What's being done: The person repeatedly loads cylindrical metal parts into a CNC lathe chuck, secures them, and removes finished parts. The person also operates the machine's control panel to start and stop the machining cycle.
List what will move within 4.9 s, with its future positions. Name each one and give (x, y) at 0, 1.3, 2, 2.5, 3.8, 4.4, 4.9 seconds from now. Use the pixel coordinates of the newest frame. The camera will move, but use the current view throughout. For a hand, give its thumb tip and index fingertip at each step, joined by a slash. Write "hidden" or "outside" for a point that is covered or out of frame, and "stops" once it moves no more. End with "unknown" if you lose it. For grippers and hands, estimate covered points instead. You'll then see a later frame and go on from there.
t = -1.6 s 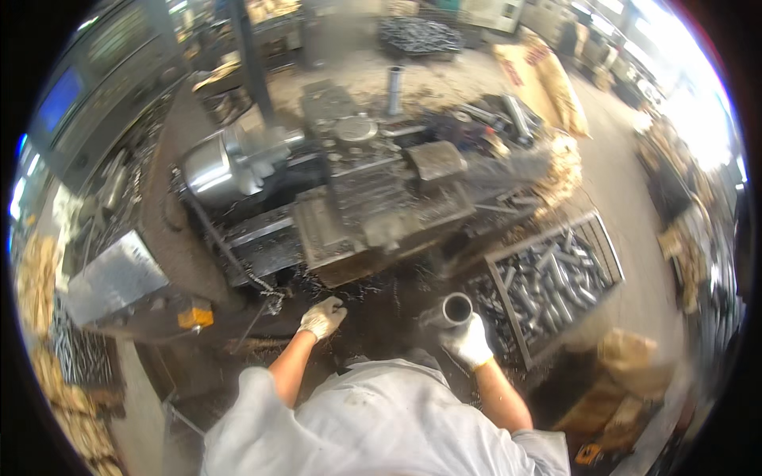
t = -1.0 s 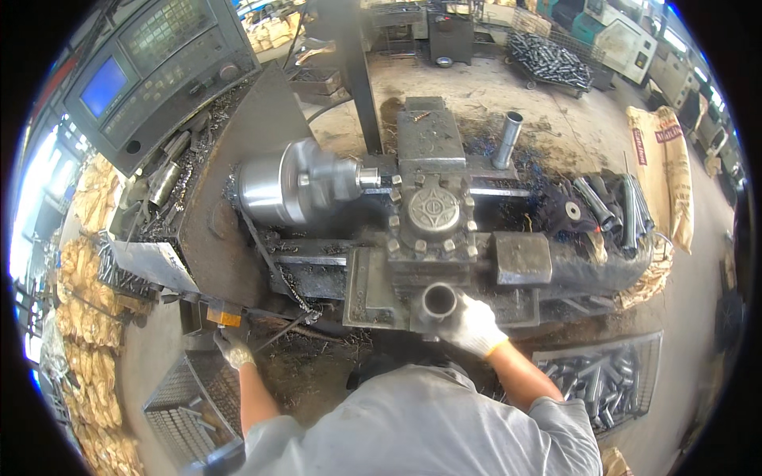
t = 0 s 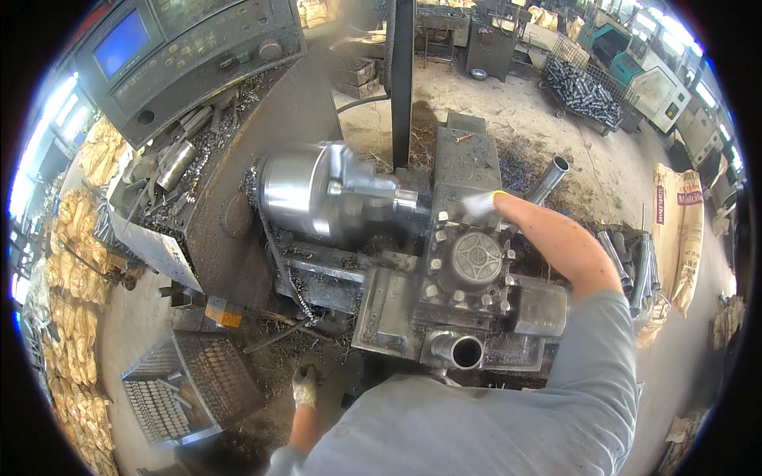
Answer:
flared steel tube: (457, 350) (457, 350) (457, 350) (457, 350) (457, 350) (456, 345) (303, 313)
flared steel tube: (406, 200) (406, 200) (422, 199) (396, 316) (404, 366) hidden hidden
steel half sleeve: hidden hidden (443, 203) (418, 318) (352, 339) (360, 353) (305, 315)
steel half sleeve: hidden hidden hidden (467, 319) (395, 319) (395, 319) (381, 298)
left hand: (311, 365)/(313, 367) (316, 192)/(305, 153) (317, 195)/(307, 157) (321, 248)/(337, 203) (353, 302)/(370, 312) (349, 321)/(374, 337) (306, 275)/(329, 285)
right hand: (470, 215)/(460, 208) (429, 211)/(433, 213) (456, 222)/(460, 204) (403, 361)/(408, 325) (406, 402)/(420, 389) (454, 361)/(472, 338) (375, 309)/(392, 295)

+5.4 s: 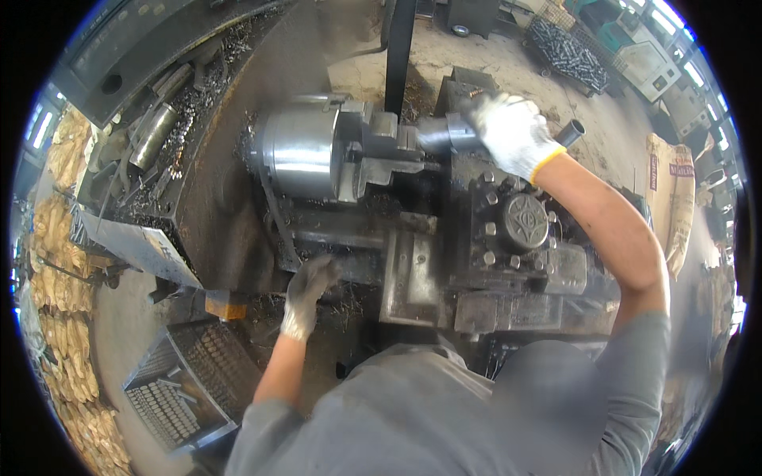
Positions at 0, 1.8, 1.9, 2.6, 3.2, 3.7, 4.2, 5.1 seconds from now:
flared steel tube: hidden hidden hidden hidden (190, 401) (190, 401) (194, 400) (170, 437)
flared steel tube: hidden hidden hidden hidden (191, 414) (191, 414) (191, 414) (155, 443)
left hand: (321, 271)/(326, 257) (307, 348)/(304, 345) (301, 385)/(299, 384) outside outside (189, 455)/(191, 465) (190, 457)/(191, 465) (190, 437)/(180, 440)
right hand: (489, 144)/(471, 111) (365, 372)/(349, 369) (348, 376)/(335, 375) (318, 470)/(317, 464) (204, 451)/(202, 448) (197, 401)/(202, 394) (197, 406)/(195, 397) (177, 433)/(166, 433)

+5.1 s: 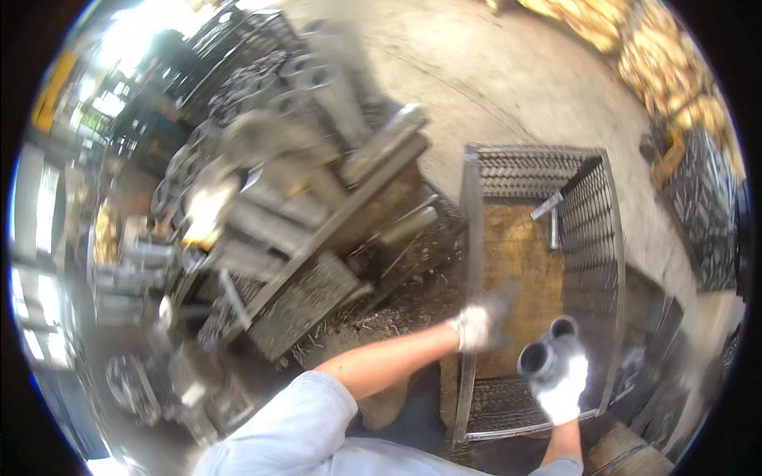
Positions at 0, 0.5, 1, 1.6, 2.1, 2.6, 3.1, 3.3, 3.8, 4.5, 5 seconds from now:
flared steel tube: hidden (128, 376) (128, 376) (128, 376) (128, 376) (128, 376) (127, 373) (136, 365) (123, 436) (205, 456) (176, 444)
flared steel tube: (539, 362) (246, 469) (193, 424) (175, 442) (175, 442) (175, 442) (175, 442) (175, 442) (175, 442) (175, 442) (192, 462)
flared steel tube: (563, 334) (222, 473) (101, 420) (161, 427) stops
steel half sleeve: hidden hidden hidden hidden hidden hidden hidden hidden (144, 431) (208, 448) (220, 455)
steel half sleeve: hidden hidden hidden hidden hidden hidden hidden hidden (135, 420) (192, 437) (192, 437)
left hand: (503, 330)/(509, 281) (252, 464)/(237, 449) (107, 412)/(100, 404) (187, 420)/(170, 405) (194, 419)/(175, 403) (147, 411)/(132, 403) (129, 387)/(112, 379) (128, 386)/(112, 378) (146, 437)/(130, 411) (188, 439)/(201, 431) (212, 450)/(230, 442)
right hand: (532, 365)/(550, 346) (252, 475)/(238, 455) (199, 433)/(192, 418) (175, 433)/(167, 423) (136, 369)/(136, 361) (180, 296)/(181, 296) (146, 368)/(154, 361) (154, 357)/(157, 340) (151, 439)/(129, 417) (236, 468)/(237, 449) (205, 442)/(197, 424)

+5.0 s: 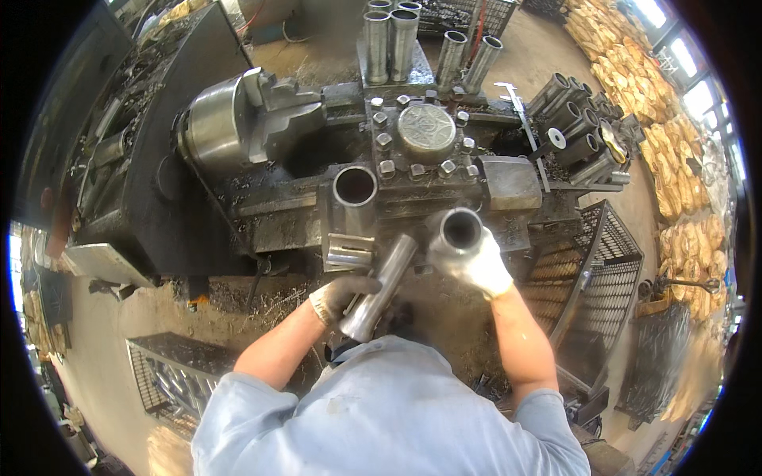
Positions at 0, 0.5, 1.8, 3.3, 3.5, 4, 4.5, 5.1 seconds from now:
flared steel tube: (456, 237) (436, 233) (436, 233) (438, 234) (413, 272) outside outside outside
flared steel tube: (379, 287) (275, 285) (340, 104) (337, 102) (337, 102) hidden hidden hidden
steel half sleeve: (361, 296) (279, 287) hidden hidden hidden hidden hidden hidden
left hand: (379, 281)/(396, 281) (252, 253)/(291, 253) (194, 323)/(208, 320) (315, 366)/(313, 365) (347, 426)/(347, 427) (421, 456)/(424, 451) (520, 452)/(522, 442) (529, 473)/(524, 470)
right hand: (431, 260)/(434, 231) (363, 261)/(363, 244) (368, 120)/(362, 96) (444, 247)/(443, 222) (415, 272)/(405, 241) outside outside outside

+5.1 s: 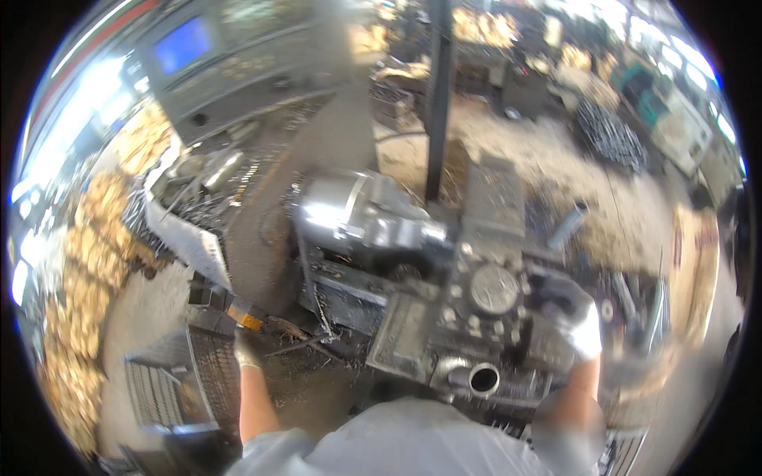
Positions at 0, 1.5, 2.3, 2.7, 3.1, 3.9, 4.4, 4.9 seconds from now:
flared steel tube: (433, 233) (534, 162) (418, 362) hidden hidden hidden hidden hidden
flared steel tube: (472, 380) (472, 380) (472, 380) (472, 380) (474, 374) (353, 316) (452, 226) (446, 232)
steel half sleeve: hidden (529, 190) (386, 357) (357, 346) (379, 376) (348, 316) hidden hidden
steel half sleeve: hidden (547, 190) (466, 304) (413, 360) (413, 360) (382, 303) hidden hidden
left hand: (244, 326)/(253, 323) (361, 195)/(353, 166) (386, 332)/(398, 339) (354, 310)/(380, 329) (382, 347)/(403, 362) (333, 277)/(371, 276) (318, 330)/(328, 321) (232, 332)/(245, 333)
right hand: (545, 308)/(547, 284) (518, 203)/(543, 175) (404, 402)/(421, 388) outside (462, 386)/(492, 359) (368, 329)/(393, 307) (485, 232)/(481, 214) (459, 253)/(458, 241)

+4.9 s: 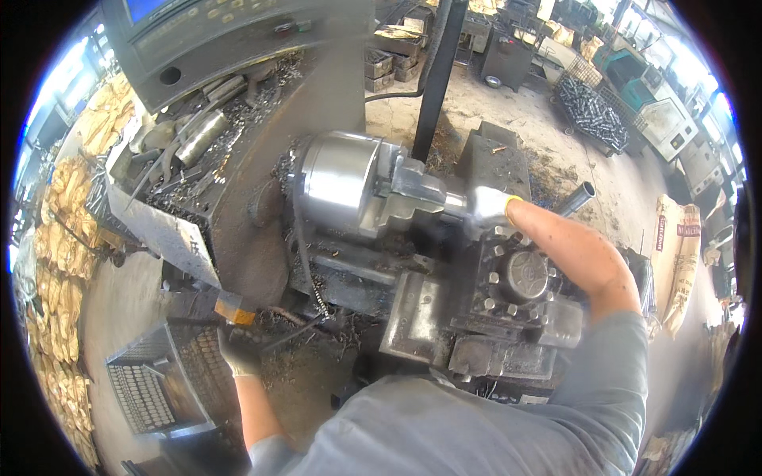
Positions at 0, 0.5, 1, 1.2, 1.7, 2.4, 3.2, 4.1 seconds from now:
left hand: (219, 326)/(234, 327) (225, 321)/(223, 319) (299, 70)/(279, 28) (324, 104)/(304, 62) outside outside outside outside
right hand: (467, 227)/(463, 213) (522, 229)/(516, 203) (448, 363)/(446, 351) (436, 374)/(432, 361) (335, 397)/(327, 392) (268, 385)/(270, 380) unknown

